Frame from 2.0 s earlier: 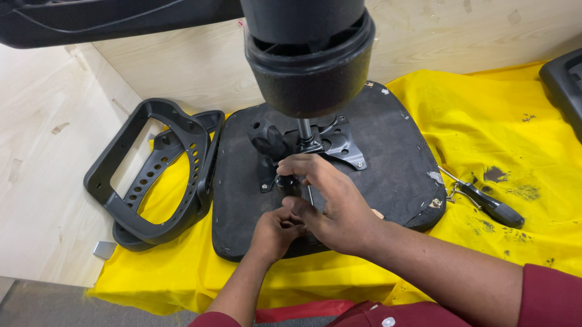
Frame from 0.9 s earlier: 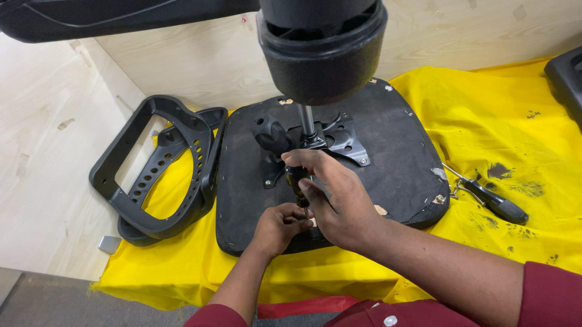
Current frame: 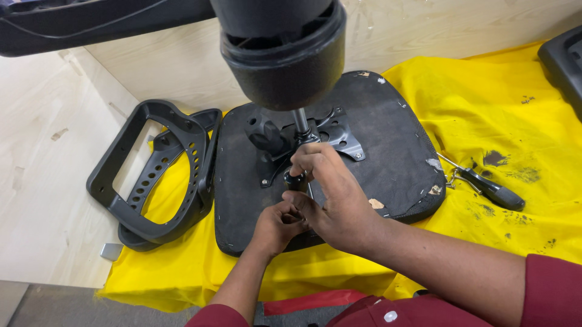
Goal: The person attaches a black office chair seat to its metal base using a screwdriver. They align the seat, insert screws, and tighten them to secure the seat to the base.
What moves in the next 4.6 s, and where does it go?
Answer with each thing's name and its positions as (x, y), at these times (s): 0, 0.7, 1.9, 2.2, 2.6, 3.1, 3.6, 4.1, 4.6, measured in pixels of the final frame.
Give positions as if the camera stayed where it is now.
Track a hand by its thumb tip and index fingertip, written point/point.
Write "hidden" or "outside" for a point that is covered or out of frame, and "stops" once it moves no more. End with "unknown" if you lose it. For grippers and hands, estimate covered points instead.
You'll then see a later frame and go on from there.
right hand: (289, 196)/(294, 163) (304, 180)/(291, 157) (292, 182)/(283, 152) (283, 193)/(284, 166) (278, 202)/(276, 172) (279, 195)/(278, 164) (287, 196)/(276, 169) (286, 191)/(278, 161) (285, 185)/(273, 162)

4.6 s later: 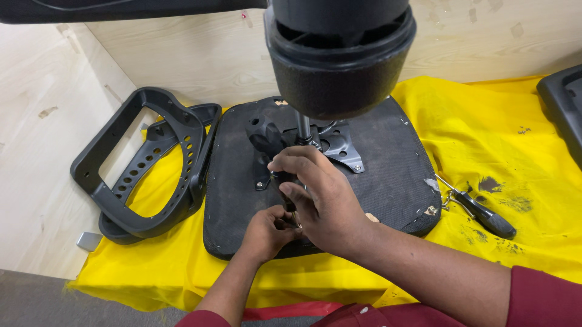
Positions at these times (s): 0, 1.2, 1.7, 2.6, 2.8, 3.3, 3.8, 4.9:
right hand: (285, 189)/(276, 165) (289, 187)/(279, 161) (277, 203)/(278, 176) (273, 208)/(273, 172) (277, 206)/(272, 171) (281, 202)/(278, 170) (280, 209)/(267, 178) (279, 207)/(274, 170)

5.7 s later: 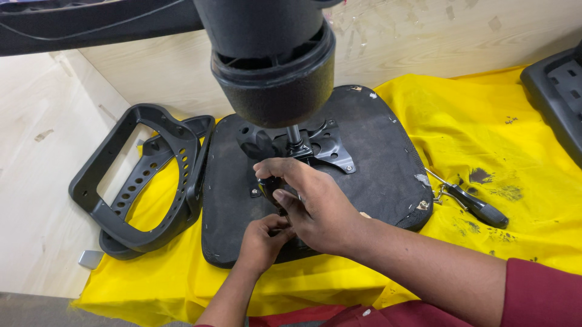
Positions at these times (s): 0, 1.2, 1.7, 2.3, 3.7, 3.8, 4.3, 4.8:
right hand: (277, 194)/(261, 170) (268, 213)/(265, 177) (262, 214)/(267, 182) (272, 205)/(281, 180) (287, 198)/(269, 175) (283, 200)/(267, 170) (285, 200)/(259, 177) (270, 213)/(262, 175)

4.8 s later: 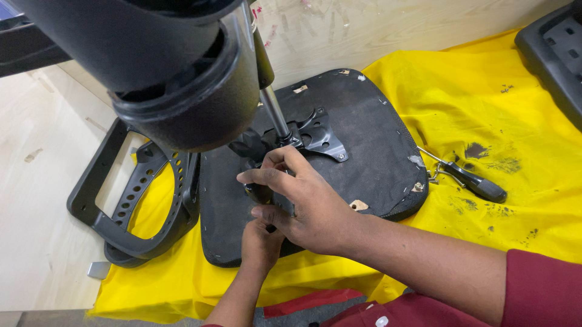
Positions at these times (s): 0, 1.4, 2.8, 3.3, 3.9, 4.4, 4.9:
black-handled screwdriver: (262, 198) (256, 193) (252, 200) (256, 188) (263, 196) (259, 196) (250, 205)
right hand: (256, 215)/(242, 178) (254, 204)/(241, 178) (247, 217)/(237, 184) (253, 199)/(243, 169) (271, 194)/(246, 175) (249, 212)/(245, 190) (247, 218)/(235, 194)

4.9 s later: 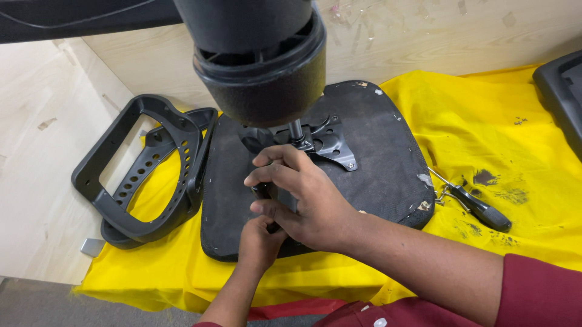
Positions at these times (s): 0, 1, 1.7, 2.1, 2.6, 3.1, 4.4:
black-handled screwdriver: (266, 195) (290, 182) (350, 233) (363, 253) (367, 263) (371, 262) (535, 201)
small metal screw: hidden (293, 221) (294, 219) (290, 216) (295, 216) (318, 224) (460, 190)
left hand: (292, 227)/(289, 227) (298, 228)/(292, 225) (296, 220)/(291, 221) (295, 214)/(288, 217) (294, 209)/(296, 209) (317, 214)/(319, 211) (469, 198)/(460, 192)
right hand: (261, 208)/(253, 183) (295, 176)/(283, 149) (325, 171)/(323, 174) (323, 204)/(321, 206) (311, 210)/(327, 217) (321, 220)/(331, 221) (465, 187)/(461, 189)

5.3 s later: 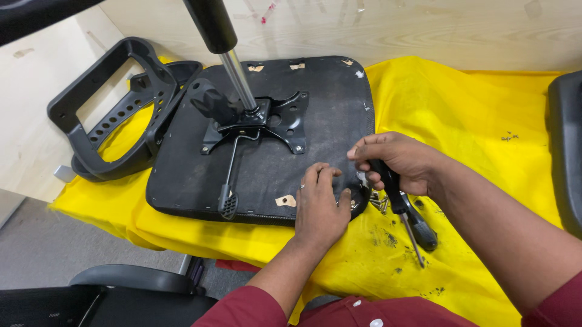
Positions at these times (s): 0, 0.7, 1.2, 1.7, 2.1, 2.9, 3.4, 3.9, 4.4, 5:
black-handled screwdriver: (399, 206) (289, 195) (288, 180) (290, 177) (306, 176) (287, 182) (280, 191) (309, 142) (291, 118) (269, 113)
black office chair seat with base: (266, 142) (257, 150) (260, 145) (260, 151) (265, 148) (263, 145) (259, 143) (254, 150) (249, 148) (249, 148)
left hand: (348, 192)/(336, 171) (252, 225)/(242, 207) (252, 218)/(257, 201) (264, 208)/(271, 203) (234, 242)/(238, 237) (234, 181)/(237, 165) (229, 184)/(234, 167) (225, 186)/(229, 170) (260, 140)/(265, 128) (285, 143)/(288, 142)
right hand: (350, 154)/(358, 158) (294, 149)/(299, 148) (284, 162)/(305, 147) (289, 161)/(317, 153) (305, 144)/(317, 142) (286, 155)/(305, 149) (281, 164)/(297, 155) (312, 114)/(338, 97) (287, 103)/(306, 66) (266, 108)/(255, 59)

